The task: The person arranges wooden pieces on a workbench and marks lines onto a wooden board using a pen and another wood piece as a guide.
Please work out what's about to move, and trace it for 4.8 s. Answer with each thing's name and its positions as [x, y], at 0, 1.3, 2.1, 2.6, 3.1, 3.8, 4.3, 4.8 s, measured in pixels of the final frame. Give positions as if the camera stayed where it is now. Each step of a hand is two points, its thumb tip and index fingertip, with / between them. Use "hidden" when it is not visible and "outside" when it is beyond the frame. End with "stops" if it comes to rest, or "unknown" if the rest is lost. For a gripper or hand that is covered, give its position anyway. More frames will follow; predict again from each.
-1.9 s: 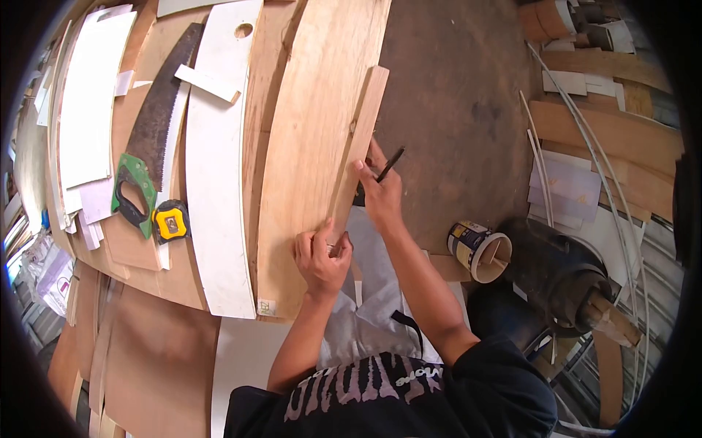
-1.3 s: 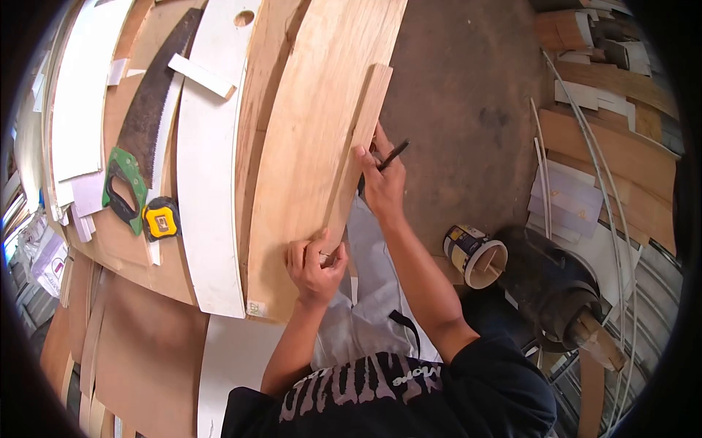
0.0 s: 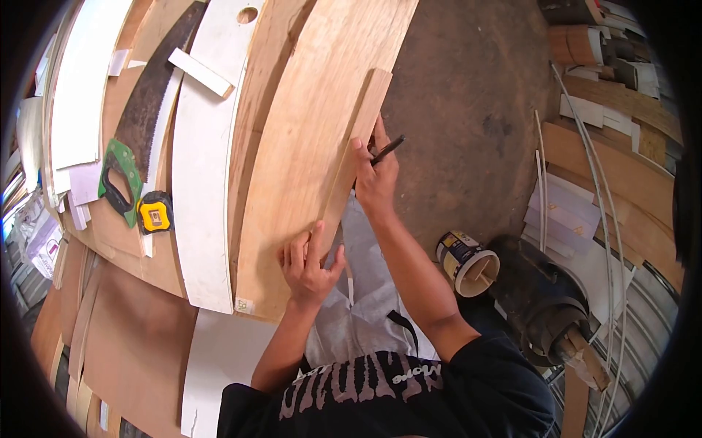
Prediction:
narrow wooden strip: [354, 154] [351, 156] [356, 147] [358, 145] [352, 160] [348, 159] [345, 163] [345, 170]
black pen: [386, 151] [375, 146] [424, 86] [384, 39] [343, 121] [340, 160] [352, 153] [358, 102]
left hand: [334, 245]/[322, 221] [328, 236]/[322, 216] [340, 249]/[333, 217] [345, 253]/[334, 219] [345, 251]/[333, 218] [335, 253]/[340, 233] [338, 255]/[342, 233] [349, 263]/[336, 234]
right hand: [356, 137]/[377, 112] [356, 136]/[381, 110] [401, 70]/[397, 80] [354, 50]/[374, 51] [329, 116]/[347, 111] [312, 183]/[328, 174] [321, 172]/[330, 168] [335, 122]/[342, 113]

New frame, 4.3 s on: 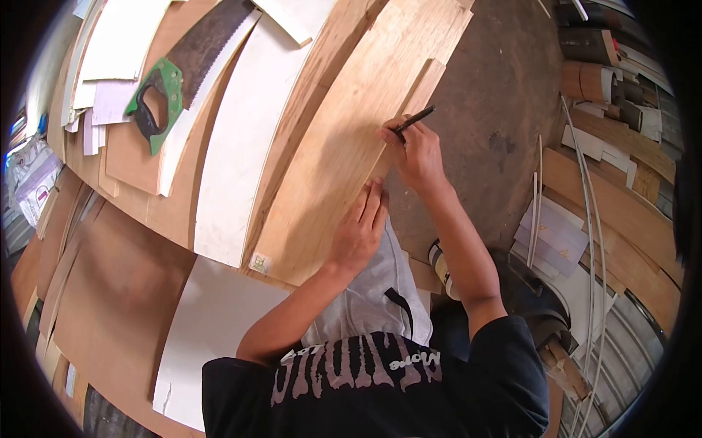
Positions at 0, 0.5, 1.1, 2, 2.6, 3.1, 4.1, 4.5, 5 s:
narrow wooden strip: [396, 131] [395, 137] [392, 141] [390, 145] [389, 144] [389, 151] [384, 156] [389, 149] [374, 188]
black pen: [411, 120] [426, 79] [344, 173] [394, 181] [397, 150] [347, 225] [439, 169] [412, 157] [389, 220]
left hand: [374, 216]/[381, 195] [382, 227]/[377, 195] [381, 232]/[378, 207] [371, 242]/[368, 216] [374, 252]/[364, 230] [370, 251]/[366, 229] [364, 252]/[361, 233] [359, 249]/[357, 246] [326, 290]/[328, 285]
right hand: [381, 131]/[387, 131] [403, 91]/[410, 85] [357, 174]/[358, 164] [371, 186]/[370, 179] [379, 158]/[378, 152] [356, 210]/[348, 202] [420, 171]/[416, 165] [381, 158]/[398, 141] [362, 211]/[376, 192]

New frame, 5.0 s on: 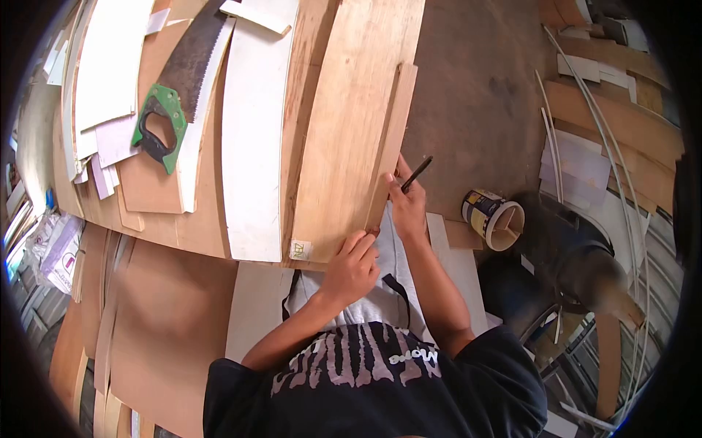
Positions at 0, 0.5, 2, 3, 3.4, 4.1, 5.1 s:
narrow wooden strip: [392, 148] [382, 171] stops
black pen: [415, 175] [404, 195] [399, 196] [398, 197] [402, 191] [408, 189] [411, 190]
left hand: [371, 260]/[372, 255] [366, 260]/[361, 244] [361, 258]/[355, 251] [363, 254]/[352, 249] [378, 255]/[372, 233] stops
right hand: [386, 173]/[395, 152] [377, 195]/[387, 172] [374, 205]/[391, 174] [373, 203]/[391, 173] [371, 202]/[393, 169] stops

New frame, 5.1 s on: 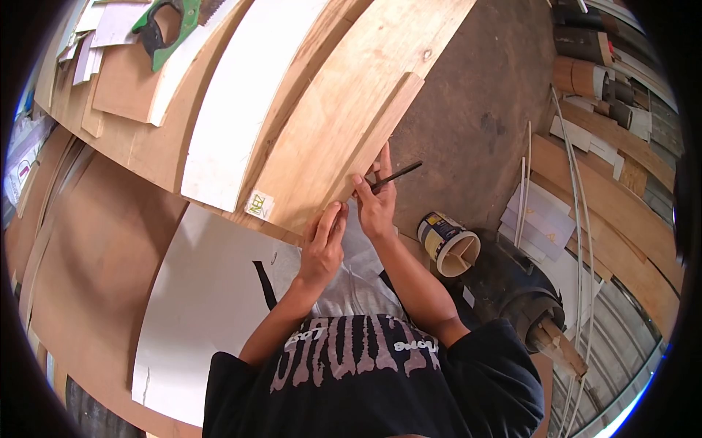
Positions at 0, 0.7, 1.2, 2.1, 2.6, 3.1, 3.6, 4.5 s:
narrow wooden strip: [370, 149] [370, 149] [365, 156] [367, 155] [368, 158] [362, 163] stops
black pen: [396, 175] [396, 171] [413, 97] [316, 197] [312, 225] [350, 158] [313, 237] [364, 173]
left hand: [334, 230]/[343, 207] [347, 242]/[343, 208] [355, 244]/[339, 205] [355, 246]/[345, 214] [358, 249]/[350, 217] [354, 251]/[344, 214] [363, 248]/[355, 222] [344, 248]/[344, 233]
right hand: [352, 176]/[383, 144] [368, 170]/[385, 149] [386, 94]/[394, 98] [326, 191]/[319, 183] [322, 214]/[313, 206] [355, 155]/[341, 143] [323, 228]/[308, 217] [354, 173]/[350, 171]

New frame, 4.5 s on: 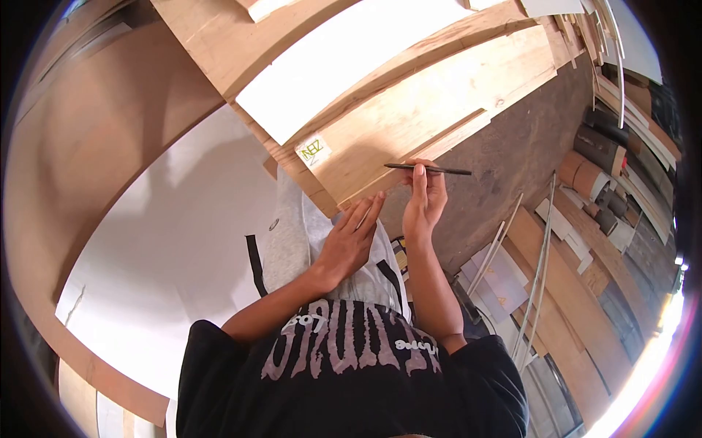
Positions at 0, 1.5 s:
black pen: [428, 169] [340, 232]
left hand: [367, 230]/[373, 215] [356, 258]/[360, 241]
right hand: [422, 165]/[414, 161] [349, 220]/[342, 207]

